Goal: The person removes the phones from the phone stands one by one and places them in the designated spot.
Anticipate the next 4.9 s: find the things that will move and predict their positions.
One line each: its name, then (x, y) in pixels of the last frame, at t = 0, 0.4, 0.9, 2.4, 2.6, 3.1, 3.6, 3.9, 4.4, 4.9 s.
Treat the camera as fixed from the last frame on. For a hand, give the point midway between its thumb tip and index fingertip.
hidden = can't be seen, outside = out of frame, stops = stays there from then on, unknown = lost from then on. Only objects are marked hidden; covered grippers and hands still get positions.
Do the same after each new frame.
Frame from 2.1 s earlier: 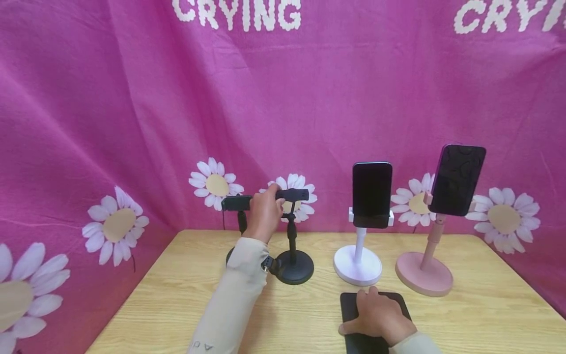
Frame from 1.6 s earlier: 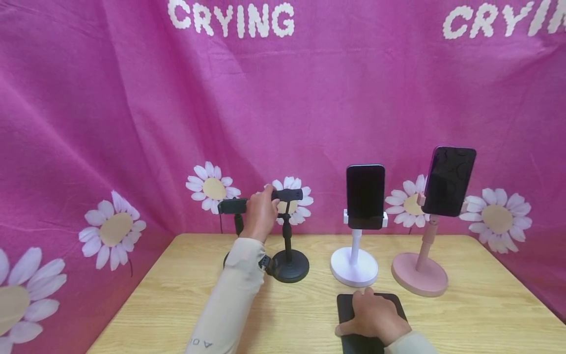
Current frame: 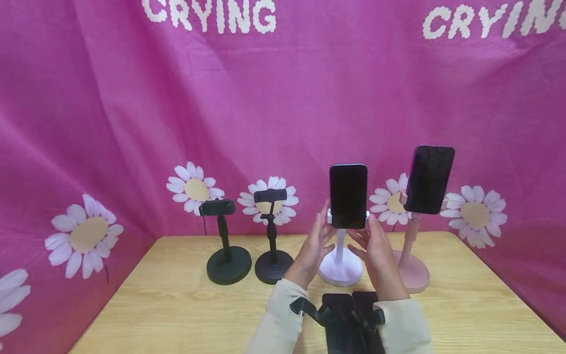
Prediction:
white phone stand: (341, 246) (340, 246) (340, 247) (319, 249) (307, 254) (286, 276) (278, 291) stops
phone with light blue edges: (348, 197) (348, 197) (348, 197) (323, 192) (312, 197) (289, 216) (279, 233) (279, 238) stops
left hand: (326, 204) (327, 205) (327, 206) (306, 208) (294, 215) (273, 237) (261, 254) (262, 256) (269, 259) (269, 258)
right hand: (363, 211) (363, 210) (362, 210) (339, 211) (327, 216) (308, 235) (299, 252) (299, 258) (296, 266) (293, 263)

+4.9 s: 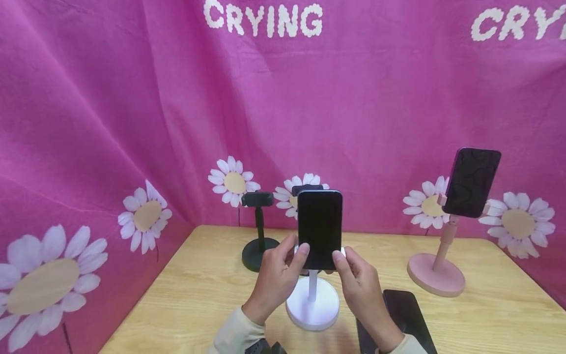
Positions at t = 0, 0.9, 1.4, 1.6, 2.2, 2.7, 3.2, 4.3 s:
left hand: (310, 247) (312, 240) (314, 239) (312, 239) (303, 247) (296, 251) (296, 252) (301, 252)
right hand: (333, 254) (332, 249) (313, 205) (305, 203) (307, 206) (309, 206) (309, 208) (317, 211)

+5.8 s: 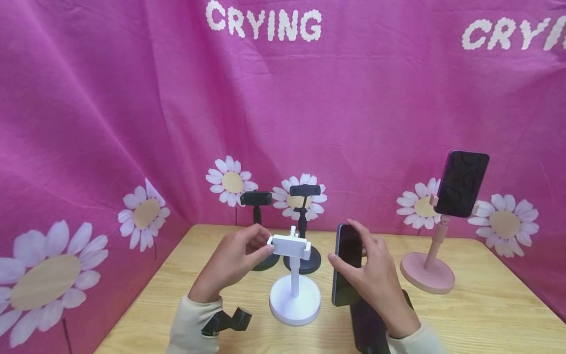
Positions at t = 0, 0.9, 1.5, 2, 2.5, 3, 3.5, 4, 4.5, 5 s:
white phone stand: (294, 276) (239, 272) (221, 268) stops
phone with light blue edges: (347, 265) (333, 306) (335, 315) (339, 315) (345, 314) (352, 315) stops
left hand: (278, 242) (217, 238) (195, 234) (196, 234) (197, 233) (214, 207) (303, 209) (390, 201) (424, 190) (432, 191)
right hand: (340, 234) (323, 276) (327, 289) (330, 292) (335, 289) (342, 269) (375, 228) (448, 206) (482, 203) (482, 200)

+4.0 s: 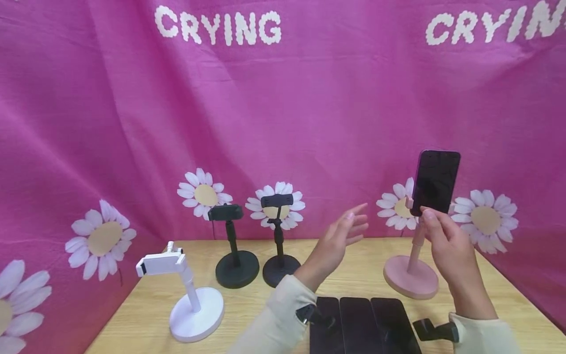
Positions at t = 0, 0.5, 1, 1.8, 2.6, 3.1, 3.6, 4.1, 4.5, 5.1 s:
pink phone stand: (417, 247) (417, 247) (417, 247) (417, 248) (415, 248) (406, 240) (365, 242) (318, 258) (287, 277) (270, 290)
phone with purple edges: (435, 184) (435, 184) (435, 185) (436, 184) (431, 183) (418, 172) (376, 168) (320, 180) (285, 200) (265, 217)
left hand: (361, 208) (398, 192) (407, 193) (410, 196) (404, 198) (389, 190) (347, 189) (295, 204) (264, 225) (245, 242)
right hand: (423, 209) (457, 203) (457, 200) (455, 201) (454, 203) (443, 196) (401, 197) (349, 211) (315, 229) (295, 244)

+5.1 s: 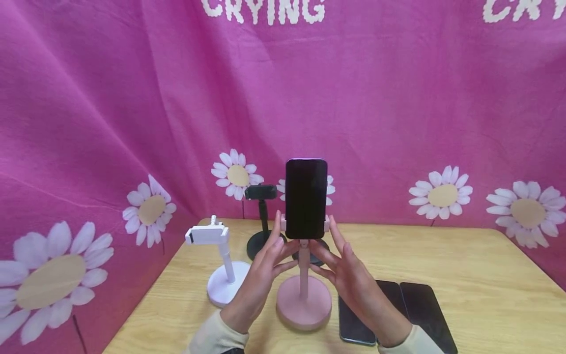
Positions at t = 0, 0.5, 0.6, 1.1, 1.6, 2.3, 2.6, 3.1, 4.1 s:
right hand: (335, 226) (333, 228) (333, 228) (332, 228) (334, 228) (333, 202) (308, 194) (297, 190) (300, 191)

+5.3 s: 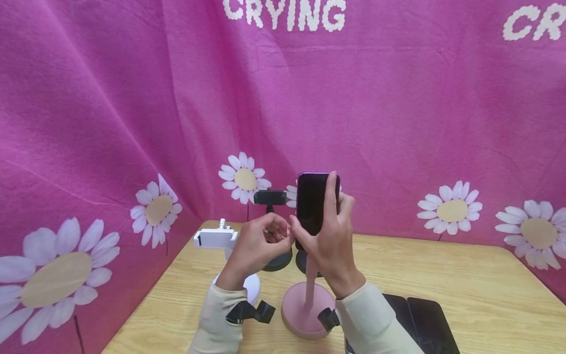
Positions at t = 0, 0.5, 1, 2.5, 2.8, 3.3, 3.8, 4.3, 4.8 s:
pink phone stand: (311, 277) (311, 279) (311, 279) (313, 279) (309, 275) (301, 267) (297, 263) stops
phone with purple edges: (317, 212) (317, 213) (319, 215) (322, 223) (338, 224) (394, 252) (453, 289) (483, 322) (481, 332)
left hand: (294, 233) (293, 233) (294, 232) (302, 231) (299, 229) (289, 223) (285, 219) stops
right hand: (314, 198) (314, 199) (316, 199) (324, 206) (341, 208) (391, 230) (442, 261) (464, 291) (464, 309)

